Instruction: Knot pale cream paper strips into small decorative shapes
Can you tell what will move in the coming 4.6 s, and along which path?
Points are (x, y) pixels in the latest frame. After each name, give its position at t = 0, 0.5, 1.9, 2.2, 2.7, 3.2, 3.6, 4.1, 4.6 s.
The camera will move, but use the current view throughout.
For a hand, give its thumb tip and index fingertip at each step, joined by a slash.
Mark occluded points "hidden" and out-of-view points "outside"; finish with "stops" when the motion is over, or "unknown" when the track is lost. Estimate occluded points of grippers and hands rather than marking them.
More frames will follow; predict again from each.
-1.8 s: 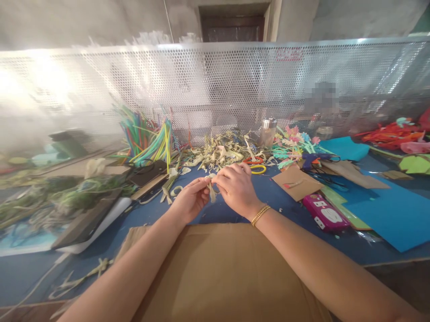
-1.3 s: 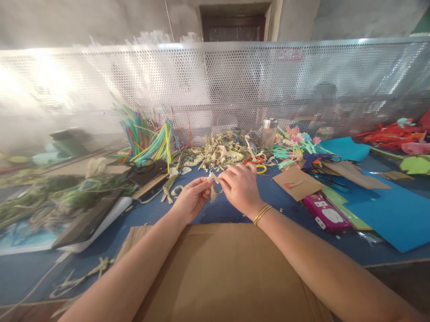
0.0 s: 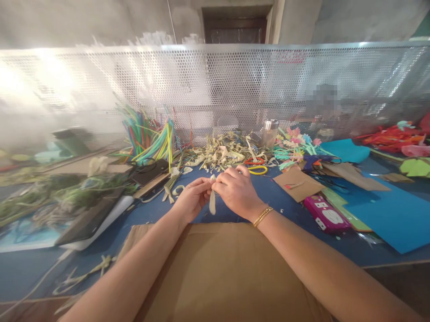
right hand: (216, 187)/(217, 191) (221, 182)/(222, 181) (219, 179)/(217, 181) (219, 183)/(211, 184) (216, 187)/(213, 189) (218, 180)/(221, 183) (220, 180)/(222, 176) (219, 181)/(219, 188) (217, 186)/(219, 190)

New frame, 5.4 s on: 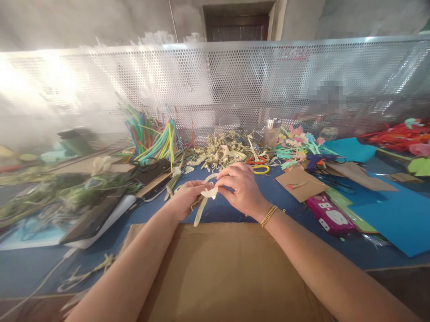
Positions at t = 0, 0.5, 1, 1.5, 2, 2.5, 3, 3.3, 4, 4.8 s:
knotted cream paper strips: (210, 191) (209, 193) (218, 187) (218, 187) (219, 182) (219, 182) (220, 179) (216, 179) (210, 178) (218, 180)
left hand: (215, 187)/(211, 193) (215, 188)/(212, 193) (221, 191)/(217, 193) (221, 193)/(216, 197) (220, 190)/(219, 181) (217, 182)/(218, 183) (222, 184)/(222, 184) (214, 178)/(212, 184) (211, 178)/(209, 183) (219, 184)/(217, 176)
right hand: (214, 189)/(216, 189) (216, 187)/(214, 191) (222, 185)/(225, 189) (217, 187)/(220, 190) (221, 177)/(225, 182) (220, 178)/(224, 183) (222, 177)/(226, 184) (220, 179)/(224, 179) (224, 173)/(221, 177) (219, 184)/(224, 194)

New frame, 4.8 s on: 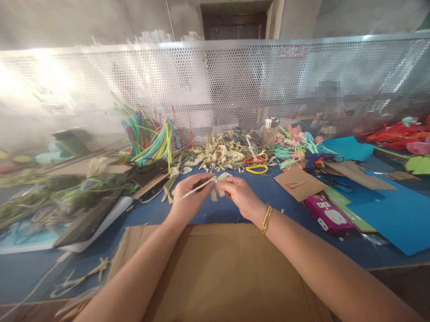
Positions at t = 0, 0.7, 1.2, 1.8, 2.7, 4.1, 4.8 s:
knotted cream paper strips: (215, 181) (221, 189) (227, 197) (214, 179) (210, 179) (209, 191) (206, 175)
left hand: (216, 184)/(214, 177) (221, 191)/(221, 190) (226, 200)/(226, 202) (217, 186)/(216, 183) (215, 182)/(214, 183) (210, 196)/(219, 191) (210, 178)/(206, 175)
right hand: (217, 184)/(221, 194) (220, 174)/(229, 183) (234, 164)/(236, 170) (224, 171)/(225, 183) (219, 180)/(222, 187) (206, 202)/(201, 205) (213, 186)/(218, 191)

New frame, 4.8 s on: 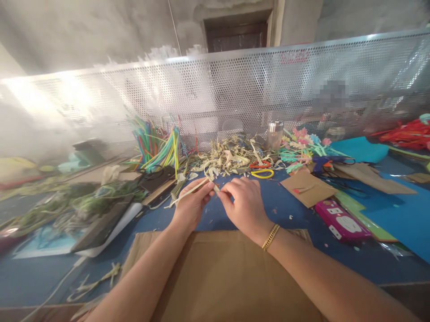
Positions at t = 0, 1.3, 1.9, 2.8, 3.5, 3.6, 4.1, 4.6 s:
knotted cream paper strips: (211, 182) (212, 183) (214, 185) (222, 191) (220, 195) stops
left hand: (215, 184)/(212, 181) (217, 188)/(214, 191) (218, 187)/(217, 187) (221, 191)/(221, 201) (224, 196)/(225, 205) (224, 197)/(225, 205) (219, 187)/(226, 197) (224, 197)/(220, 198)
right hand: (218, 193)/(224, 198) (217, 206)/(218, 213) (223, 184)/(222, 191) (227, 180)/(229, 188) (221, 186)/(224, 194) (222, 185)/(225, 193) stops

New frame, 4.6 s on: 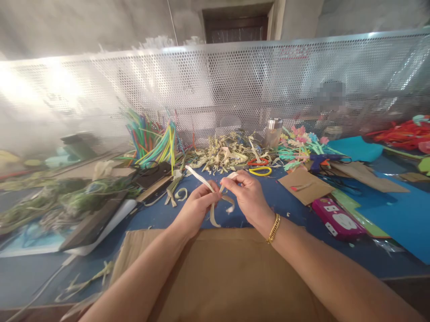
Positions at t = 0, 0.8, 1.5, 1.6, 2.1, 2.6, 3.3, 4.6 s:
knotted cream paper strips: (218, 193) (219, 184) (213, 190) (218, 187) (220, 185) (219, 186) (218, 191) (218, 187)
left hand: (222, 194)/(218, 196) (219, 188)/(220, 184) (220, 189)/(216, 194) (221, 189)/(218, 190) (221, 189)/(218, 185) (220, 188)/(216, 189) (222, 193)/(217, 194) (221, 186)/(222, 186)
right hand: (223, 180)/(226, 189) (223, 180)/(226, 188) (222, 184)/(224, 189) (224, 181)/(225, 186) (226, 180)/(226, 184) (222, 184)/(224, 186) (221, 188)/(223, 190) (227, 177)/(231, 173)

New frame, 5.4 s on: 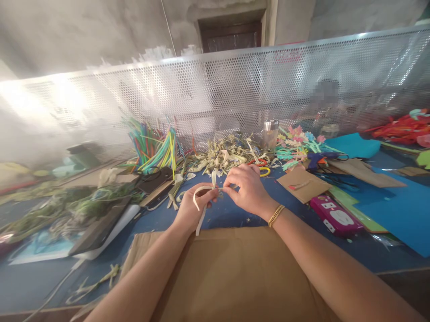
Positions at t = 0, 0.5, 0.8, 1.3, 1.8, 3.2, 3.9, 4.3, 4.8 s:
knotted cream paper strips: (212, 188) (214, 186) (217, 187) (217, 187) (218, 188) (217, 188) (215, 192) (221, 195) (224, 198)
left hand: (221, 190)/(218, 190) (216, 186)/(214, 185) (217, 187)/(215, 190) (219, 188)/(215, 190) (218, 189)/(213, 192) (219, 189)/(218, 190) (221, 192)/(217, 192) (225, 206)/(224, 204) (207, 194)/(206, 196)
right hand: (222, 188)/(228, 192) (224, 186)/(223, 186) (220, 188)/(222, 189) (222, 188)/(223, 190) (224, 188)/(223, 188) (222, 188)/(221, 188) (219, 194)/(216, 191) (225, 190)/(223, 190) (226, 192)/(225, 193)

